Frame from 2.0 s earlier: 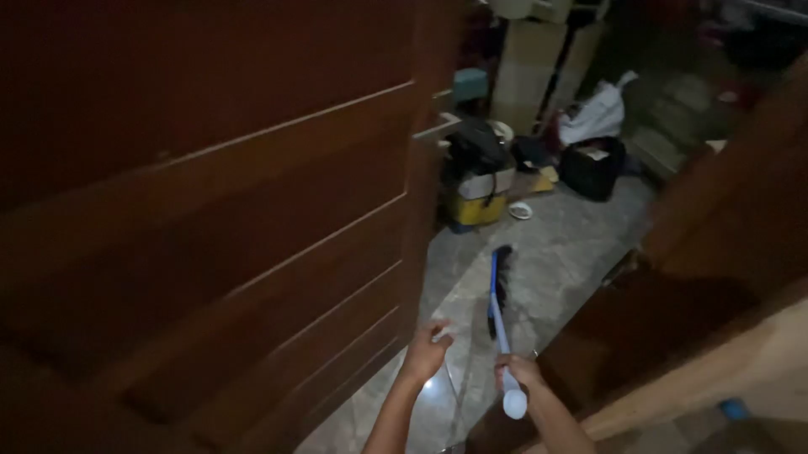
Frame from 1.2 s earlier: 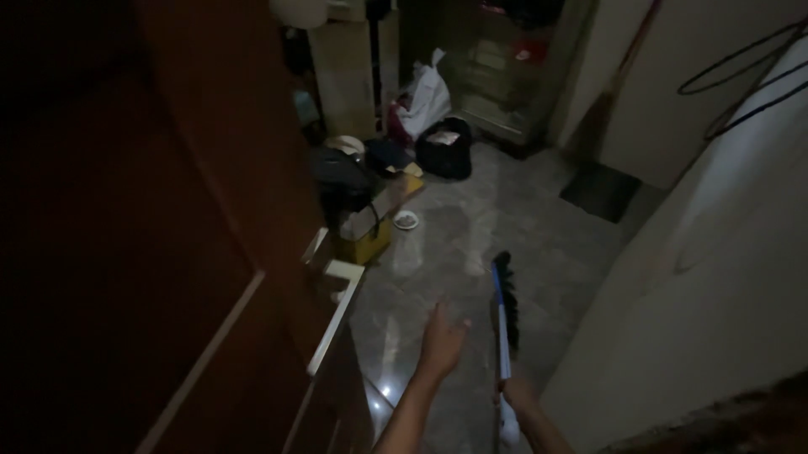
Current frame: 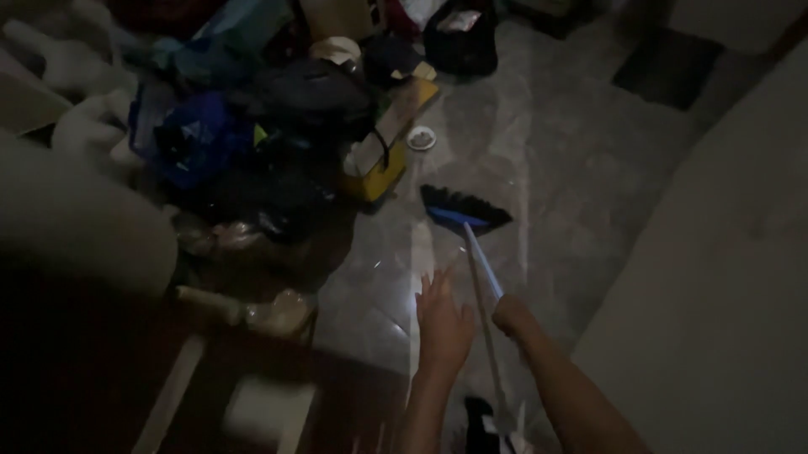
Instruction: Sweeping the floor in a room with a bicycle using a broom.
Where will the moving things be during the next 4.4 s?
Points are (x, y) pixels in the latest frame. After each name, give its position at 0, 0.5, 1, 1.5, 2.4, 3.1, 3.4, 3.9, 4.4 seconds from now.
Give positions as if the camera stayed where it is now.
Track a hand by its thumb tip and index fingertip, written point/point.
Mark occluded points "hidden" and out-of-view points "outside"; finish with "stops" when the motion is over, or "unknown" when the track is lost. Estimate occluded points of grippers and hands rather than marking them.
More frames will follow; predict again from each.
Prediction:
blue broom with black bristles: (481, 259) (491, 363) (510, 439) outside outside outside hidden outside hidden
left hand: (466, 306)/(450, 267) outside/(437, 418) outside outside outside unknown
right hand: (492, 339)/(501, 335) (489, 424)/(496, 428) outside outside outside outside unknown

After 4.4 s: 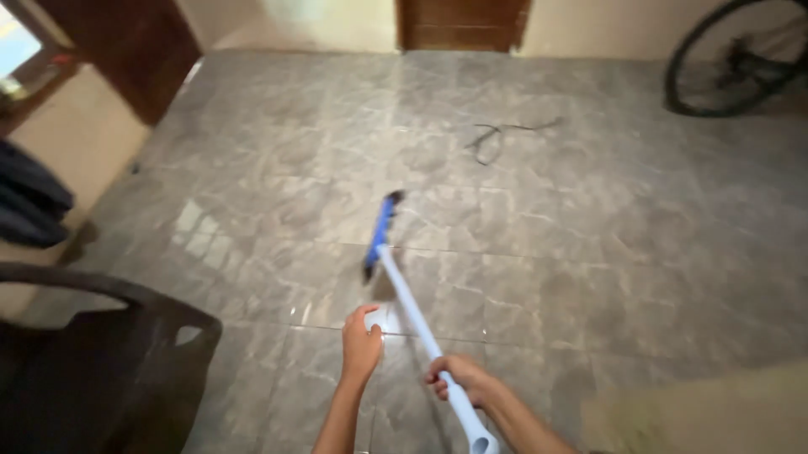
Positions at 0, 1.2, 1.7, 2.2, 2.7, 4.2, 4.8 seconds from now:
blue broom with black bristles: (412, 309) (420, 274) (318, 219) (531, 225) (370, 158) (412, 79) (528, 73)
long black cord strand: (514, 126) (514, 126) (514, 126) (514, 126) (514, 126) (514, 126) (548, 23)
looped black cord: (487, 146) (487, 146) (487, 146) (487, 146) (487, 146) (487, 146) (576, 42)
left hand: (375, 328)/(375, 307) (337, 259)/(337, 245) (320, 235)/(317, 226) (386, 185)/(383, 178) (367, 149)/(359, 144) (392, 91)/(391, 88) (436, 69)/(436, 67)
right hand: (431, 369)/(432, 373) (446, 340)/(445, 341) (347, 242)/(339, 240) (534, 249)/(535, 256) (387, 173)/(386, 177) (427, 86)/(422, 92) (542, 82)/(539, 90)

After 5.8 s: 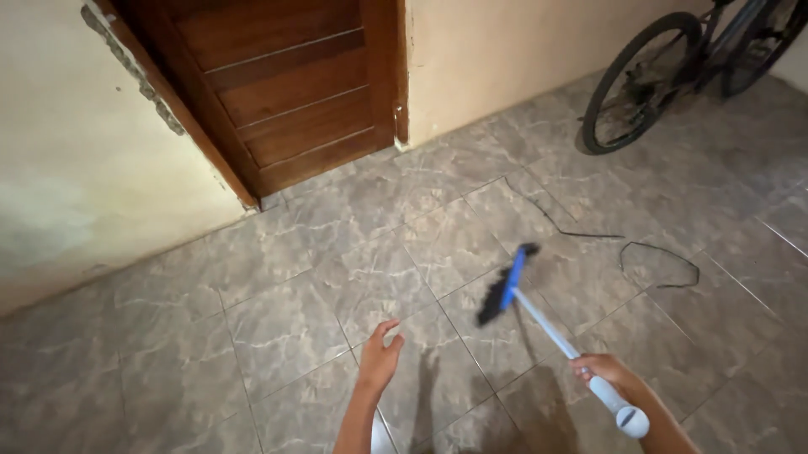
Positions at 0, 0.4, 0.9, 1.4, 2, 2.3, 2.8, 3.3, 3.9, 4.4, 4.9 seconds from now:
blue broom with black bristles: (548, 328) (429, 296) (421, 248) (532, 215) (296, 211) (357, 164) (385, 156) (316, 148) (360, 117) (372, 114) (350, 124)
left hand: (401, 334)/(396, 320) (392, 304)/(387, 293) (393, 275)/(387, 265) (411, 238)/(401, 230) (345, 202)/(330, 194) (327, 198)/(313, 190) (342, 162)/(331, 157) (311, 159)/(300, 156) (344, 112)/(335, 107) (316, 104)/(310, 99) (299, 102)/(294, 94)
right hand: (567, 364)/(562, 356) (458, 347)/(454, 344) (476, 281)/(466, 276) (537, 239)/(536, 244) (350, 221)/(350, 228) (396, 182)/(387, 184) (414, 184)/(414, 188) (353, 153)/(347, 159) (387, 136)/(391, 139) (382, 131)/(375, 136) (350, 144)/(350, 145)

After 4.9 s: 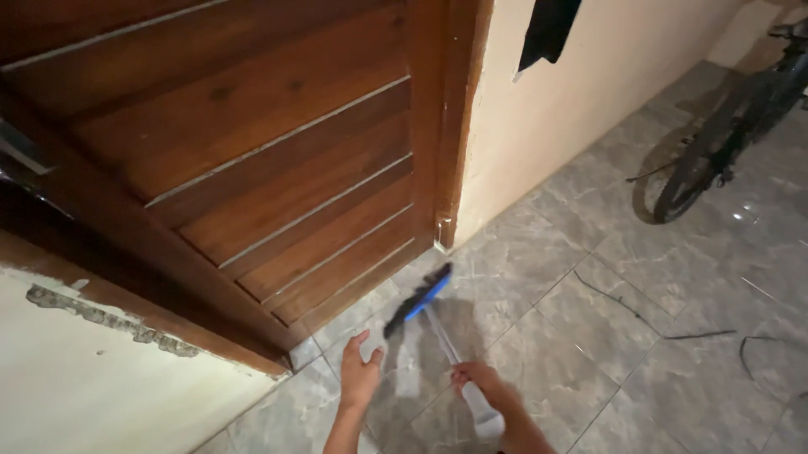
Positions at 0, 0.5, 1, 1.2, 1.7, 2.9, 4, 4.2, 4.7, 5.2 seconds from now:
blue broom with black bristles: (444, 340) (424, 345) (417, 353) (414, 382) (328, 433) (434, 379) (479, 324) (493, 322) (491, 342) (578, 374)
left hand: (379, 348)/(366, 329) (391, 342)/(376, 324) (383, 348)/(368, 333) (378, 361)/(365, 347) (366, 378)/(351, 364) (390, 391)/(372, 381) (473, 328)/(454, 315) (460, 335)/(442, 323) (457, 332)/(443, 316) (450, 345)/(439, 327)
right hand: (455, 379)/(453, 377) (461, 363)/(463, 368) (456, 388)/(457, 392) (453, 410)/(451, 415) outside (494, 410)/(490, 411) (520, 347)/(524, 349) (540, 351)/(541, 354) (532, 393)/(527, 399) (600, 422)/(592, 420)

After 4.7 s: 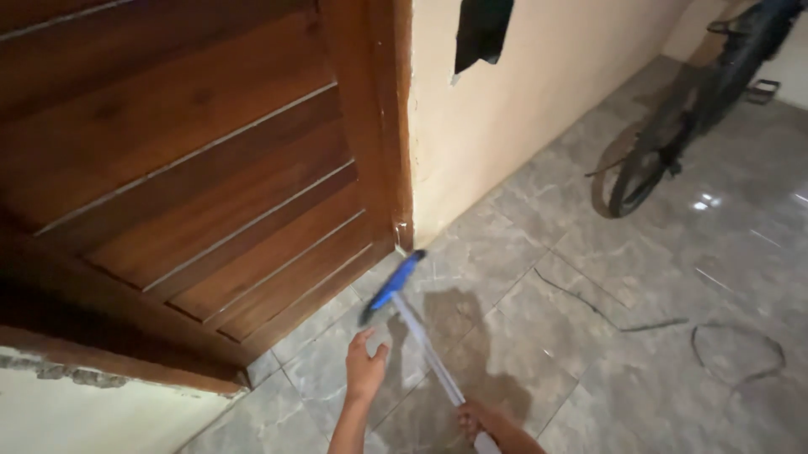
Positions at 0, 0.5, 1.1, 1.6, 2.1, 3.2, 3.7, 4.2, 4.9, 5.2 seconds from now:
blue broom with black bristles: (427, 348) (512, 375) (463, 324) (706, 374) (546, 254) hidden (643, 79) (614, 106) (575, 139) (586, 160)
long black cord strand: (611, 324) (611, 324) (611, 324) (707, 350) outside stops
left hand: (384, 342)/(371, 326) (376, 356)/(367, 337) (437, 328)/(429, 310) (541, 305)/(532, 289) (556, 242)/(545, 227) (576, 150)/(570, 138) (607, 86)/(603, 72) (581, 118)/(577, 107) (560, 139)/(555, 130) (561, 139)/(557, 133)
right hand: (465, 398)/(462, 403) (530, 422)/(523, 420) (492, 376)/(486, 373) (719, 417)/(710, 408) (577, 306)/(570, 307) unknown

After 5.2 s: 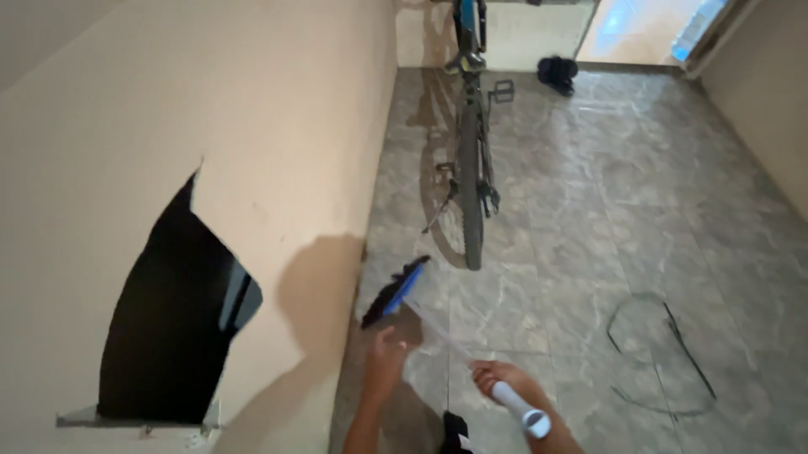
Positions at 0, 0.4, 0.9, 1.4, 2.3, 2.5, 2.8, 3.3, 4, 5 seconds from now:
blue broom with black bristles: (444, 337) (563, 390) (549, 415) (695, 392) outside outside outside outside outside outside
long black cord strand: (704, 385) (704, 385) (704, 385) (704, 385) (704, 385) (704, 385) (704, 385) (729, 231) (741, 212) (741, 212)
looped black cord: (640, 325) (640, 325) (640, 325) (640, 325) (640, 325) (640, 325) (640, 325) outside outside outside
left hand: (404, 344)/(391, 329) (458, 350)/(446, 333) (531, 347)/(518, 329) (650, 379)/(637, 359) outside/(800, 342) outside/(804, 349) (776, 351)/(775, 340) (800, 354)/(797, 343) outside outside
right hand: (484, 363)/(479, 367) (585, 434)/(581, 440) outside outside/(714, 449) outside outside outside outside outside outside

